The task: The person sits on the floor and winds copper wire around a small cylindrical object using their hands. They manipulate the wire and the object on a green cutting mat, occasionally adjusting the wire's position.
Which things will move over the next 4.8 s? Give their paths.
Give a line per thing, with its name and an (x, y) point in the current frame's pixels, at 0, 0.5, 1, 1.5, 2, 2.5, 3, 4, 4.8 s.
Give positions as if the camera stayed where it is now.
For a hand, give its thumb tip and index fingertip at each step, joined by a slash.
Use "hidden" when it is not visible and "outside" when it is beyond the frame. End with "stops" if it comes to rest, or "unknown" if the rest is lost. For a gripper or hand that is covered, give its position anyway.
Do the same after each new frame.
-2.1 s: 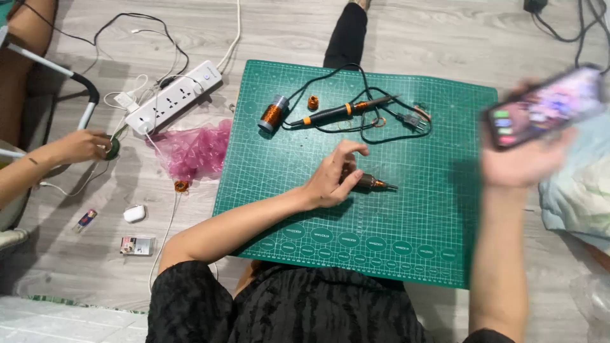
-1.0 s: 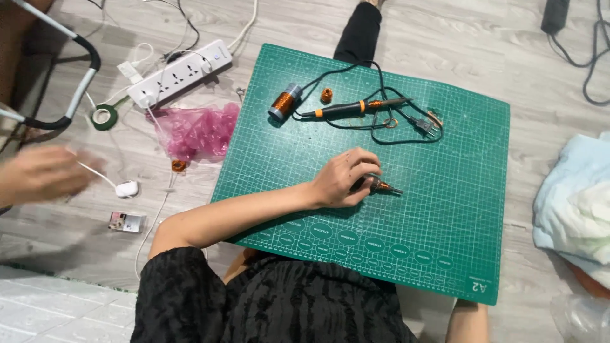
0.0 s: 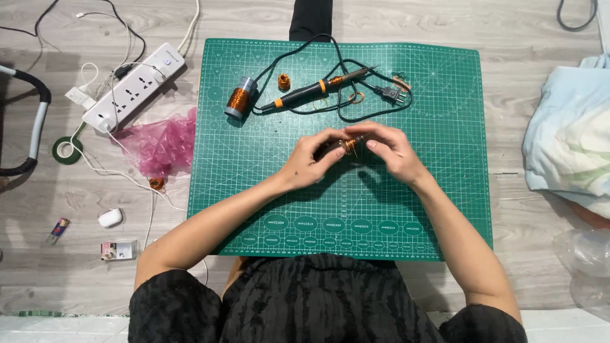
motor armature wound with copper wire: (337, 148) (330, 146) (332, 146) (330, 145) (330, 144) (326, 138) (324, 140) (332, 153) (332, 160)
left hand: (343, 152)/(350, 140) (346, 147)/(342, 131) (346, 148)/(350, 119) (343, 146)/(347, 121) (343, 145)/(348, 122) (340, 138)/(342, 116) (339, 141)/(343, 118) (344, 164)/(343, 145) (334, 143)/(346, 139)
right hand: (370, 141)/(348, 128) (351, 151)/(352, 138) (356, 149)/(349, 139) (355, 151)/(347, 142) (354, 154)/(345, 144) (357, 149)/(345, 139) (365, 145)/(352, 137) (354, 143)/(350, 138) (349, 149)/(338, 135)

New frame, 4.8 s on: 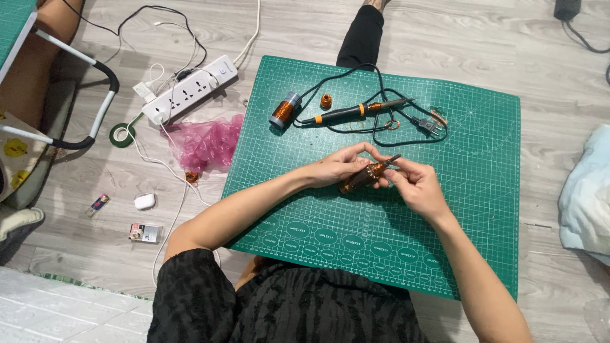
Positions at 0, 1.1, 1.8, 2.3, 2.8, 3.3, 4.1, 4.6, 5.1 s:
left hand: (369, 161)/(380, 159) (372, 185)/(380, 167) (366, 177)/(379, 161) (373, 181)/(380, 160) (377, 192)/(379, 165) (371, 173)/(379, 157) (367, 162)/(383, 166) (373, 176)/(383, 166) (375, 186)/(387, 165)
right hand: (383, 168)/(374, 154) (384, 173)/(381, 162) (387, 174)/(382, 164) (393, 168)/(389, 161) (389, 170)/(386, 160) (391, 165)/(381, 150) (386, 166)/(380, 158) (388, 168)/(389, 161) (385, 168)/(384, 162)

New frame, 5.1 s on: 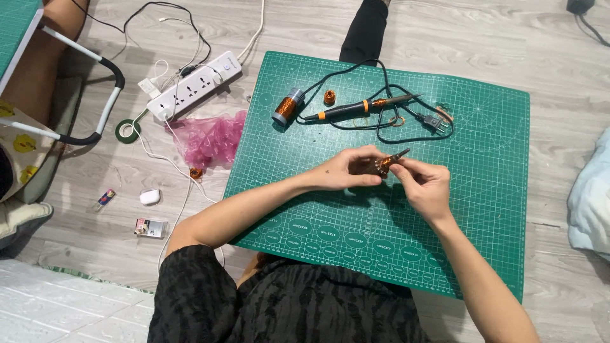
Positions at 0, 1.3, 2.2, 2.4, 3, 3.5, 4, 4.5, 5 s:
left hand: (380, 184)/(393, 163) (377, 174)/(383, 152) (376, 174)/(377, 149) (373, 161)/(384, 153) (376, 169)/(381, 152) (380, 184)/(383, 161) (370, 154)/(379, 163) (376, 173)/(380, 154) (380, 180)/(387, 163)
right hand: (391, 166)/(389, 160) (393, 160)/(392, 153) (389, 161)/(387, 153) (387, 160)/(382, 150) (389, 159)/(387, 152) (389, 166)/(388, 159) (389, 164)/(380, 158) (391, 165)/(390, 164) (392, 166)/(389, 159)

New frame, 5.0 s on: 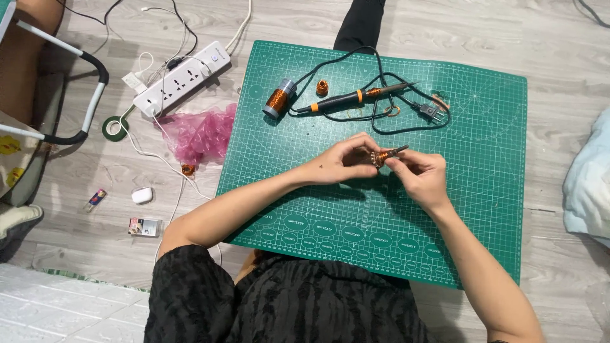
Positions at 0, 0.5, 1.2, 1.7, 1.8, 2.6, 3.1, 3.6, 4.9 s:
motor armature wound with copper wire: (367, 161) (365, 162) (364, 163) (363, 162) (365, 161) (364, 163) (364, 163) (365, 161) (353, 165)
left hand: (375, 174)/(383, 157) (365, 154)/(375, 149) (370, 175)/(372, 151) (363, 152)/(371, 151) (372, 171)/(376, 150) (371, 162)/(377, 157) (369, 165)/(376, 152) (368, 156)/(378, 149) (367, 147)/(373, 151)

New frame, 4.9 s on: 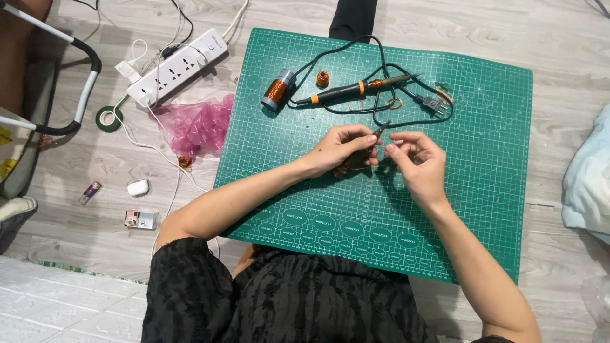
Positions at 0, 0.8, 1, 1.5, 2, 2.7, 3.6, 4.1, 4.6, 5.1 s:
motor armature wound with copper wire: (356, 156) (353, 141) (354, 134) (353, 122) (352, 124) (348, 120) (355, 134) (356, 136) (356, 138) (353, 125)
left hand: (372, 138)/(378, 142) (355, 118)/(357, 120) (353, 113)/(354, 113) (341, 101)/(342, 103) (346, 102)/(345, 103) (337, 97)/(340, 102) (351, 113)/(353, 113) (352, 115)/(353, 115) (354, 117)/(355, 117) (342, 104)/(344, 109)
right hand: (390, 147)/(391, 135) (373, 169)/(374, 159) (369, 172)/(373, 167) (363, 169)/(363, 162) (381, 159)/(384, 160) (402, 154)/(391, 145) (434, 136)/(437, 115) (371, 162)/(365, 161) (389, 150)/(380, 150) (375, 168)/(374, 169)

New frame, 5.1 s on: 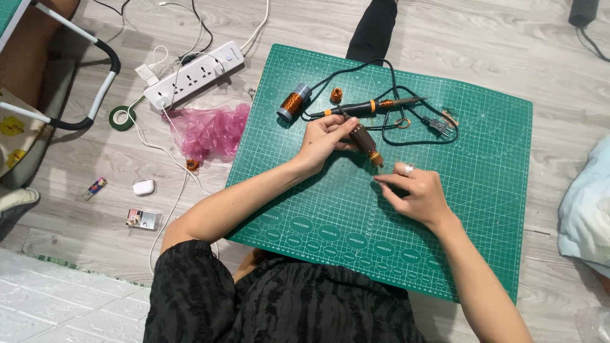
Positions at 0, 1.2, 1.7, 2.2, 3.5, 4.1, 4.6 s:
left hand: (353, 118)/(354, 123) (361, 125)/(362, 127) (360, 125)/(359, 126) (362, 127)/(361, 128) (362, 128)/(360, 132) stops
right hand: (382, 181)/(380, 182) (386, 168)/(385, 174) (429, 159)/(424, 158) (396, 163)/(389, 157) (427, 163)/(413, 157) (397, 163)/(391, 168) (420, 157)/(414, 160)

